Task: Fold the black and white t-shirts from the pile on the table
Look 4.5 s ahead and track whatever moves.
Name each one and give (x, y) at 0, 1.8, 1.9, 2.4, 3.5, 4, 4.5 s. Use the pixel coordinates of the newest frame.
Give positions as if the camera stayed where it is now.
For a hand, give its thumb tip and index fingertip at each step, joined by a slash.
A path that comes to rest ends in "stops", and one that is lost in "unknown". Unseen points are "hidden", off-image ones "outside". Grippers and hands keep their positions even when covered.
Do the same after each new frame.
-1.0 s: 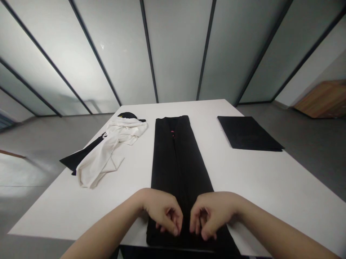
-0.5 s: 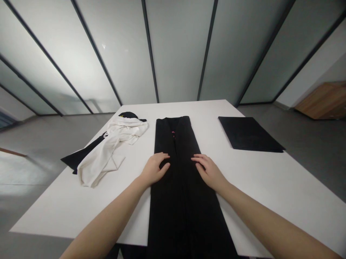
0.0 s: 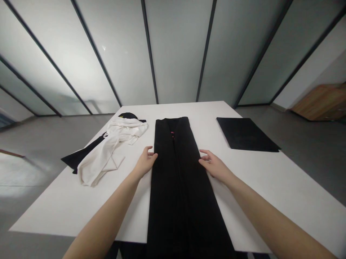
black t-shirt: (181, 176) (180, 181) (180, 181) (180, 181) (180, 174) (181, 184) (180, 165)
left hand: (158, 154)/(153, 148) (159, 142)/(153, 148) (159, 140)/(154, 146) (154, 134)/(157, 141) (144, 122)/(155, 124) (159, 137)/(157, 139) (157, 122)/(155, 117)
right hand: (198, 160)/(197, 151) (192, 140)/(197, 146) (192, 138)/(196, 143) (192, 135)/(195, 141) (200, 121)/(194, 124) (191, 139)/(190, 137) (191, 125)/(191, 116)

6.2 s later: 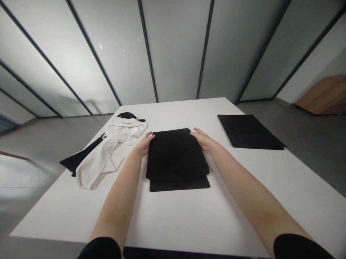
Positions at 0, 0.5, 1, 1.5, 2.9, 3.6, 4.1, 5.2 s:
left hand: (156, 136)/(153, 132) (155, 134)/(152, 130) (157, 134)/(152, 128) (155, 141)/(158, 129) (152, 132)/(148, 128) (159, 162)/(155, 147) (160, 168)/(161, 156) (152, 179)/(155, 164)
right hand: (189, 134)/(192, 128) (186, 131)/(188, 123) (185, 131)/(187, 125) (183, 132)/(183, 128) (191, 131)/(195, 122) (198, 157)/(195, 141) (196, 168)/(189, 158) (207, 185)/(195, 165)

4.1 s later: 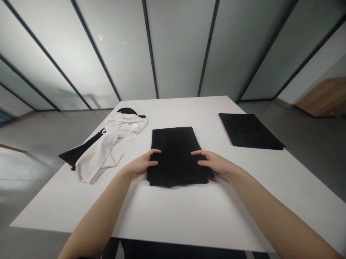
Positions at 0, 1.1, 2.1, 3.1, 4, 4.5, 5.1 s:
black t-shirt: (177, 157) (178, 157) (178, 158) (177, 158) (179, 163) (186, 195) (185, 194)
left hand: (161, 164)/(162, 152) (152, 174)/(155, 160) (166, 157)/(165, 146) (156, 150)/(151, 144) (162, 165)/(160, 161) (158, 177)/(157, 182) (176, 165)/(176, 153)
right hand: (196, 165)/(189, 155) (207, 182)/(195, 162) (196, 154)/(192, 151) (194, 151)/(195, 140) (196, 166)/(190, 155) (208, 174)/(202, 179) (179, 164)/(176, 151)

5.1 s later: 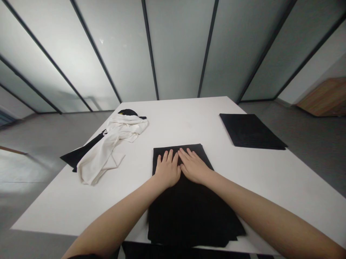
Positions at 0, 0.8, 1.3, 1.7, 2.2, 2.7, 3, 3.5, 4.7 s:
left hand: (178, 166)/(178, 154) (178, 151)/(173, 148) (187, 159)/(188, 159) stops
right hand: (181, 165)/(178, 152) (202, 143)/(203, 142) (195, 146)/(196, 141) (196, 145)/(195, 140) (196, 147)/(193, 142) (200, 145)/(194, 144) (202, 144)/(196, 143) (201, 143)/(198, 145) (200, 144)/(195, 143)

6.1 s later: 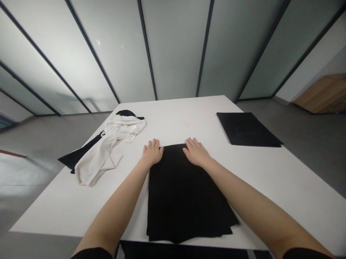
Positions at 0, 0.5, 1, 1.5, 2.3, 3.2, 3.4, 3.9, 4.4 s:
black t-shirt: (185, 194) (185, 193) (183, 187) (179, 174) (178, 144) (177, 139) stops
left hand: (163, 148)/(160, 142) (160, 149)/(154, 151) (156, 142)/(153, 141) (160, 145)/(159, 137) (161, 146)/(158, 144) (158, 143)/(155, 142) (157, 143)/(154, 142) stops
right hand: (183, 149)/(184, 141) (188, 146)/(188, 146) (192, 143)/(194, 140) (194, 149)/(190, 150) (194, 143)/(190, 138) (197, 144)/(195, 143) (196, 148)/(193, 145) (191, 150)/(188, 147) (192, 143)/(191, 138)

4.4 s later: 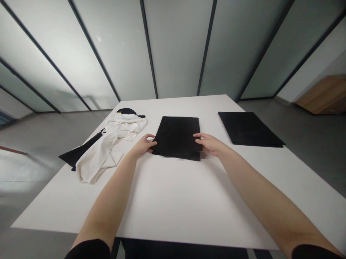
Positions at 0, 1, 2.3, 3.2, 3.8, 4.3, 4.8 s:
black t-shirt: (178, 137) (178, 138) (178, 137) (177, 166) (177, 167) (182, 184) (174, 166)
left hand: (159, 143)/(154, 138) (172, 148)/(172, 139) (174, 153)/(174, 152) (169, 144)/(167, 137) (168, 140)/(164, 133) unknown
right hand: (194, 142)/(193, 137) (180, 153)/(178, 143) (191, 144)/(190, 136) (187, 149)/(189, 152) (185, 148)/(181, 140) (186, 172)/(169, 156) (203, 135)/(199, 137)

